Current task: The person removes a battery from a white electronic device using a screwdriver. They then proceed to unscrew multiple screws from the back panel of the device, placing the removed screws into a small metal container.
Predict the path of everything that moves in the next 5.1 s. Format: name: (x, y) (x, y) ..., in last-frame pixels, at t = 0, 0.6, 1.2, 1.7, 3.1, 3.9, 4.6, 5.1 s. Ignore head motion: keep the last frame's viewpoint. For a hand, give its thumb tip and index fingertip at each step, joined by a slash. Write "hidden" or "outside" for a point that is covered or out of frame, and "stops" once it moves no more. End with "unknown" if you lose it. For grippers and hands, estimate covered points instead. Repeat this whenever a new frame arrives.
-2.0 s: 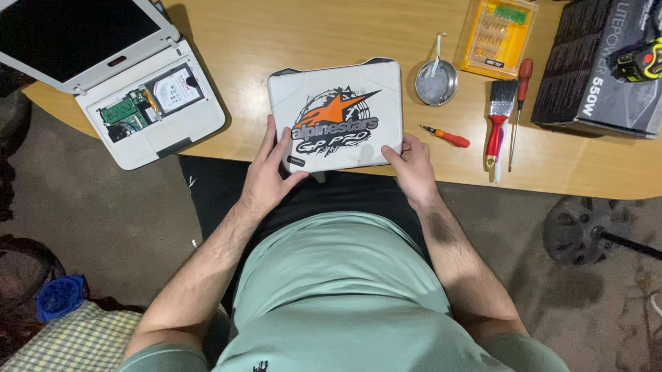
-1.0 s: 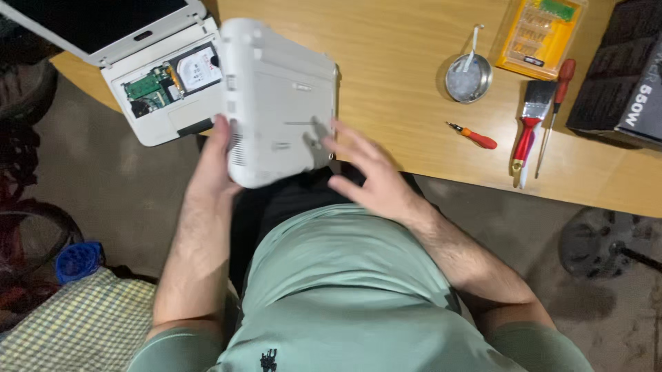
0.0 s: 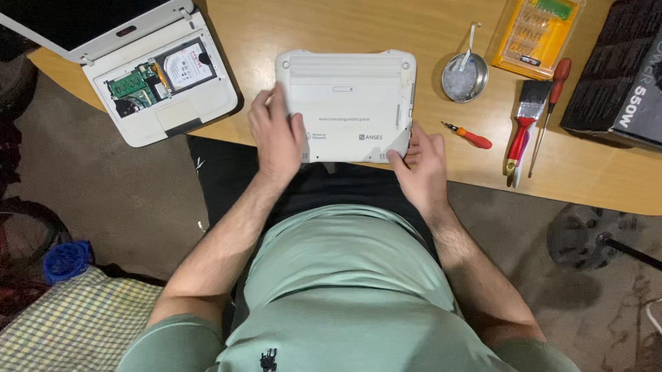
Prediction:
long white and black battery: (345, 69) (345, 67) (346, 68) (346, 69) (346, 69) (346, 69) (355, 64) (355, 52)
small red-orange screwdriver: (470, 136) (470, 136) (470, 136) (470, 136) (375, 105) (373, 105) (373, 107) (373, 110)
left hand: (294, 114)/(277, 83) (358, 122)/(349, 88) (363, 127)/(357, 90) (364, 126)/(357, 89) (364, 124)/(357, 87) (364, 124)/(356, 87) (341, 69)/(343, 57) (346, 54)/(343, 47)
right hand: (391, 153)/(418, 124) (377, 132)/(412, 100) (376, 132)/(412, 100) (430, 117)/(432, 110) (369, 106)/(370, 95) stops

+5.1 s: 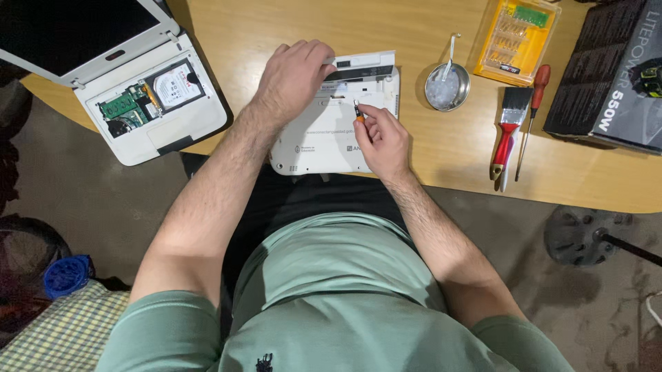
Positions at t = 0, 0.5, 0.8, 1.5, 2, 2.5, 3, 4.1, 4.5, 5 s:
long white and black battery: (339, 66) (301, 104) (317, 144) (334, 138) (256, 70) outside outside stops
small red-orange screwdriver: (361, 120) (416, 131) (419, 138) (430, 134) (430, 134) (430, 134) (430, 134) (419, 122) (419, 141) (413, 137)
left hand: (331, 68)/(327, 62) (294, 98)/(303, 113) (329, 163)/(320, 152) (302, 176)/(309, 167) (257, 129)/(265, 125) (270, 141)/(272, 135) (289, 169)/(268, 128) (335, 124)/(320, 95) (338, 129)/(325, 97) (339, 136)/(325, 103)
right hand: (359, 121)/(360, 108) (412, 133)/(417, 125) (413, 132)/(420, 125) (346, 120)/(352, 116) (257, 99)/(266, 80) (225, 16)/outside (209, 17)/outside (417, 128)/(417, 126) (418, 138)/(416, 136) (413, 138)/(413, 136)

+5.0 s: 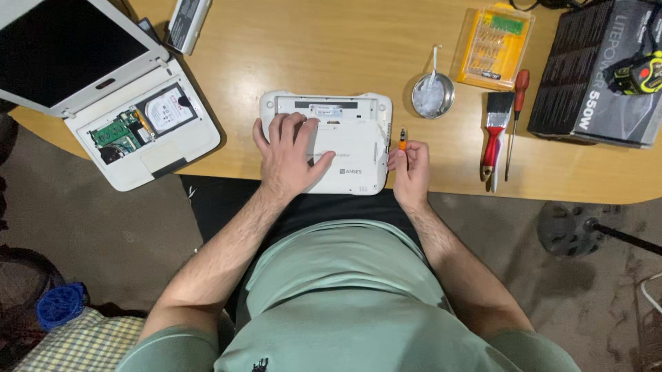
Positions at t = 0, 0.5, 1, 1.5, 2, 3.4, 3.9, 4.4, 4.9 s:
small red-orange screwdriver: (402, 147) (406, 139) (396, 122) (392, 118) (384, 112) hidden hidden (375, 111) (376, 109)
left hand: (331, 152)/(316, 122) (358, 159)/(348, 126) (369, 160)/(361, 122) (369, 161)/(362, 122) (367, 160)/(359, 122) (368, 160)/(364, 120) (368, 161)/(357, 124) (371, 164)/(344, 121) (370, 163)/(347, 124)
right hand: (403, 150)/(403, 147) (399, 140)/(404, 132) (387, 120)/(389, 117) (384, 117)/(386, 112) (379, 110)/(371, 90) (376, 104)/(386, 104) (385, 110)/(373, 103) (385, 109)/(374, 99) (384, 109)/(371, 91)

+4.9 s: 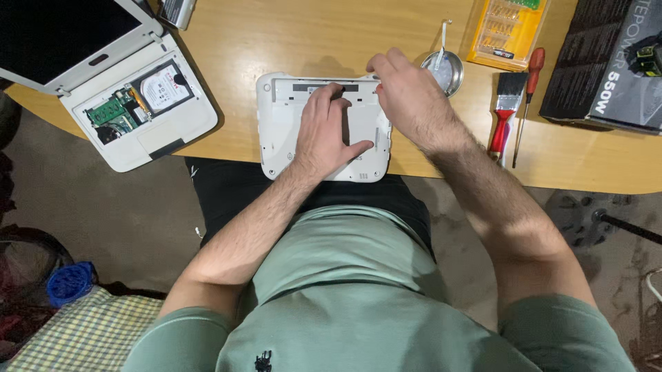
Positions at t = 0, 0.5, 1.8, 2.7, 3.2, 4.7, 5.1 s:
small red-orange screwdriver: (379, 90) (378, 90) (384, 109) (378, 108) (379, 114) hidden (374, 86)
left hand: (370, 146)/(346, 104) (368, 146)/(345, 103) (369, 103)/(366, 88) (364, 102)/(372, 91) (364, 102)/(372, 93) (365, 103)/(362, 93) (365, 104)/(361, 95)
right hand: (385, 88)/(372, 69) (385, 89)/(371, 72) (384, 108)/(386, 107) (377, 115)/(382, 115) (375, 116)/(379, 116) (383, 91)/(381, 84) (378, 93)/(376, 84)

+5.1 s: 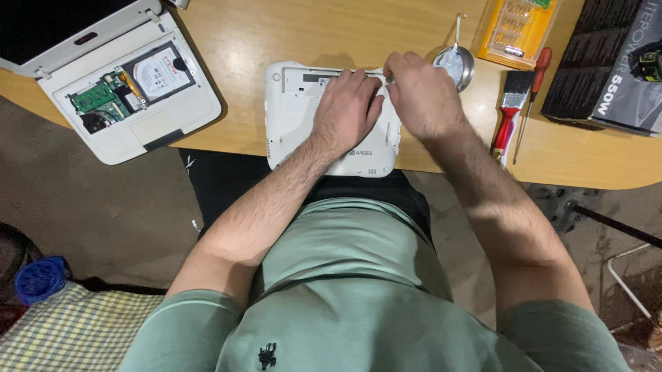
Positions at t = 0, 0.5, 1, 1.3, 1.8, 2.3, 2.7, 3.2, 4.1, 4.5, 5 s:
small red-orange screwdriver: (390, 80) (395, 86) (400, 90) (403, 92) (408, 95) (401, 116) (418, 124) (415, 131) (464, 97) (457, 101) (392, 114)
left hand: (380, 97)/(376, 88) (380, 98)/(377, 87) (380, 98)/(377, 86) (380, 98)/(376, 88) (380, 96)/(377, 89) (384, 96)/(378, 94) (387, 91)/(387, 93) (389, 118)/(396, 123) (389, 134)/(399, 131) (389, 134)/(399, 131) (351, 122)/(333, 131)
right hand: (393, 87)/(393, 77) (390, 96)/(387, 73) (398, 82)/(397, 78) (399, 81)/(396, 73) (407, 97)/(406, 84) (398, 117)/(402, 112) (400, 127)/(407, 105) (399, 122)/(402, 117) (455, 94)/(458, 94) (447, 97)/(452, 94) (384, 114)/(384, 100)

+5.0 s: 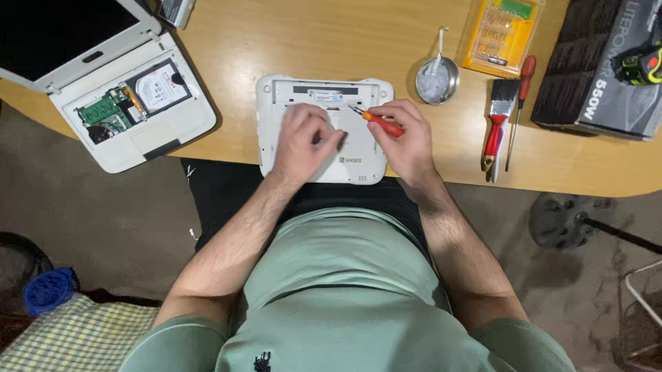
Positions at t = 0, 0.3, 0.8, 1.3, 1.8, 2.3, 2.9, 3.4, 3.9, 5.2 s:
small red-orange screwdriver: (379, 122) (339, 94) (312, 85) (309, 81) hidden hidden (308, 82) (307, 81) (306, 79) (338, 113)
left hand: (340, 130)/(323, 139) (322, 126)/(307, 103) (321, 124)/(303, 97) (320, 124)/(304, 96) (318, 124)/(303, 96) (319, 121)/(303, 102) (319, 126)/(305, 96) (318, 126)/(304, 97) (319, 125)/(304, 99) (306, 107)/(304, 105)
right hand: (372, 122)/(371, 109) (336, 97)/(334, 86) (312, 83)/(308, 80) (304, 85)/(311, 73) (290, 84)/(305, 76) (306, 91)/(293, 82) (292, 87)/(307, 63) (302, 83)/(306, 67) (309, 80)/(310, 73) (328, 114)/(333, 106)

